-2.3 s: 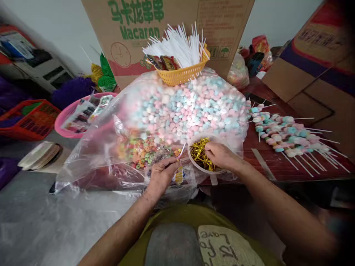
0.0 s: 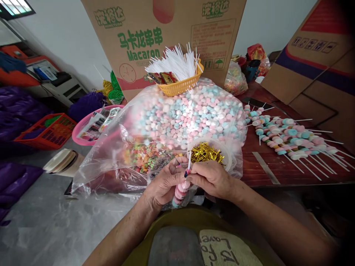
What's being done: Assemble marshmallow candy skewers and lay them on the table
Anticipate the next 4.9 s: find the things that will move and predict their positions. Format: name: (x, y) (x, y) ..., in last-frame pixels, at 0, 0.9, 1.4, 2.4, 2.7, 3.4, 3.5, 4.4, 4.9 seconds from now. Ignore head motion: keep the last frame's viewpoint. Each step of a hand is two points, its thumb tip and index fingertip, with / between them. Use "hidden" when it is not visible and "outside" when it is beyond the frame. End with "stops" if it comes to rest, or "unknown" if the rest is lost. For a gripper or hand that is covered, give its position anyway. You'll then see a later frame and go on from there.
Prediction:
wrapped marshmallow skewer: (181, 190) (164, 199) (178, 199) hidden hidden hidden hidden hidden hidden
pastel marshmallow skewer: (274, 145) (274, 145) (274, 145) (274, 145) (274, 145) (274, 145) (274, 145) (274, 145) (223, 135)
clear printed candy wrapper: hidden hidden hidden (179, 169) (184, 166) (184, 159) (192, 159) (197, 150) (203, 162)
gold twist tie: (187, 171) (163, 169) (174, 175) hidden hidden hidden hidden hidden hidden
left hand: (191, 178)/(188, 164) (144, 161)/(157, 160) (180, 174)/(182, 184) (172, 177)/(174, 166) (179, 168)/(179, 158) (183, 163)/(187, 165) (190, 164)/(191, 161) (195, 154)/(192, 159) (202, 163)/(196, 174)
right hand: (188, 180)/(191, 186) (164, 170)/(169, 180) (174, 177)/(181, 182) unknown

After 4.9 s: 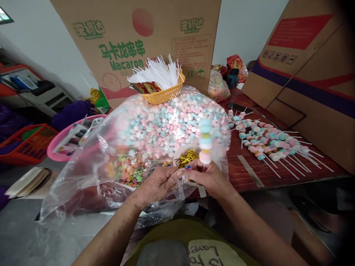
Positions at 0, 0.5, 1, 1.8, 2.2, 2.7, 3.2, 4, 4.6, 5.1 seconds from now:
pastel marshmallow skewer: (205, 142) (207, 146) (210, 178) (214, 172) (212, 175) (212, 178) (214, 178) (217, 148) (220, 162) (217, 177)
clear printed candy wrapper: (184, 173) (177, 169) (177, 178) (180, 176) (178, 170) (180, 173) (183, 174) (192, 176) (186, 171) (185, 174)
left hand: (182, 174)/(178, 186) (166, 176)/(165, 183) (162, 176)/(166, 176) (166, 175)/(168, 174) (164, 171)/(165, 173) (166, 171)/(166, 172) (168, 175)/(170, 175) (179, 180)/(178, 182) (172, 177)/(175, 179) (169, 176)/(175, 174)
right hand: (188, 172)/(191, 172) (214, 169)/(212, 169) (242, 182)/(228, 177) (242, 181)/(231, 176) (238, 187)/(229, 180) (239, 191)/(229, 183) (237, 190)/(227, 187) (200, 173)/(199, 172) (223, 180)/(219, 178) (243, 185)/(231, 179)

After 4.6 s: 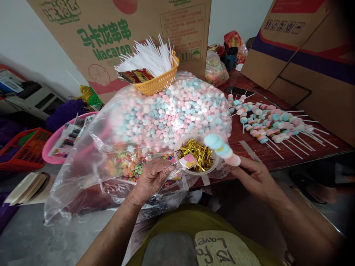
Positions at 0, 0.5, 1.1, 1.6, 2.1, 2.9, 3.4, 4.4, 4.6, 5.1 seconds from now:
pastel marshmallow skewer: (222, 150) (220, 165) (219, 164) (248, 139) (206, 157) (227, 161) (219, 159) (200, 171) (202, 173) (195, 172)
clear printed candy wrapper: (187, 162) (187, 166) (189, 166) (201, 166) (197, 173) (191, 158) (199, 158) (187, 175) (188, 178) (195, 173)
left hand: (173, 169)/(177, 171) (170, 169)/(176, 166) (172, 170)/(175, 167) (183, 170)/(187, 166) (187, 174)/(190, 177) (173, 163)/(175, 161) (179, 164)/(183, 161) (191, 194)/(189, 182) (194, 203)/(191, 189) (199, 191)/(194, 182)
right hand: (226, 167)/(223, 166) (248, 171)/(235, 166) (248, 171)/(233, 166) (217, 167)/(214, 166) (203, 174)/(205, 175) (258, 173)/(246, 168) (248, 163)/(235, 162) unknown

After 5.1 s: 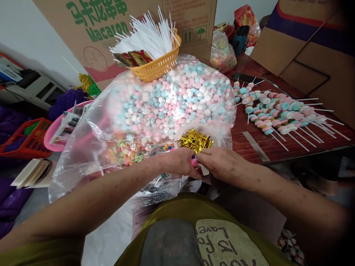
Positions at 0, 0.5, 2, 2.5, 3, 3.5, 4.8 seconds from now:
pastel marshmallow skewer: (195, 161) (188, 156) (177, 160) (171, 163) (166, 166) (161, 169) (162, 175)
clear printed candy wrapper: (195, 163) (188, 156) (177, 161) (171, 164) (166, 167) (161, 169) (162, 175)
gold twist tie: hidden hidden hidden hidden hidden (189, 141) (166, 160)
left hand: (198, 180)/(193, 171) (189, 161)/(193, 136) (178, 160)/(181, 169) (178, 168)/(175, 177) (178, 174)/(178, 174) (166, 154)/(166, 158) (168, 162)/(170, 166)
right hand: (205, 163)/(201, 164) (204, 150)/(205, 158) (178, 158)/(179, 165) (180, 165)/(173, 160) (184, 177)/(188, 183) (190, 141)/(191, 145) (170, 164)/(167, 170)

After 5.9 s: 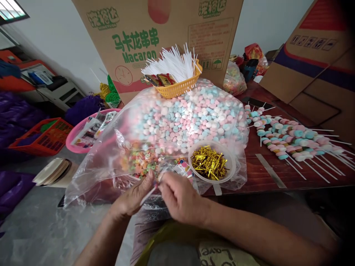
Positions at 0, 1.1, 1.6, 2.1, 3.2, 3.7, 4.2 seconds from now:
pastel marshmallow skewer: (157, 185) (162, 153) hidden hidden hidden hidden hidden
clear printed candy wrapper: (157, 185) (162, 153) hidden hidden hidden hidden hidden
clear printed candy wrapper: hidden hidden (180, 169) (173, 174) (204, 175) (200, 160) (198, 158)
left hand: (139, 162)/(153, 168) (175, 166)/(179, 175) (178, 170)/(172, 166) (171, 161)/(172, 166) (198, 174)/(196, 182) (185, 165)/(190, 167) (183, 165)/(187, 168)
right hand: (166, 177)/(170, 185) (171, 169)/(172, 170) unknown

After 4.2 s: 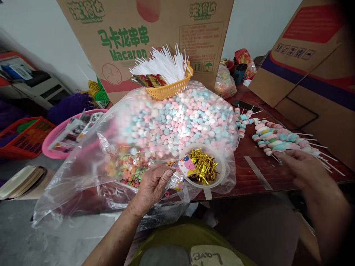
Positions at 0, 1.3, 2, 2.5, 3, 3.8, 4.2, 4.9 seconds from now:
pastel marshmallow skewer: (267, 148) (219, 163) (207, 174) (202, 178) (205, 173) (200, 175) (200, 178) (197, 183)
clear printed candy wrapper: (186, 166) (193, 164) (193, 179) (196, 179) (189, 174) (188, 174) (198, 178) (194, 185)
left hand: (171, 173)/(175, 176) (174, 174)/(178, 176) (200, 193)/(196, 181) (208, 197)/(208, 166) (183, 189)/(182, 183) (187, 178)/(180, 170) (201, 185)/(195, 175) (205, 202)/(204, 190)
right hand: (264, 151)/(258, 161) (249, 171)/(234, 164) (239, 169)/(224, 167) (229, 177)/(221, 179) (235, 173)/(228, 174) (228, 180)/(224, 183) (217, 184)/(211, 186) (218, 181)/(207, 178)

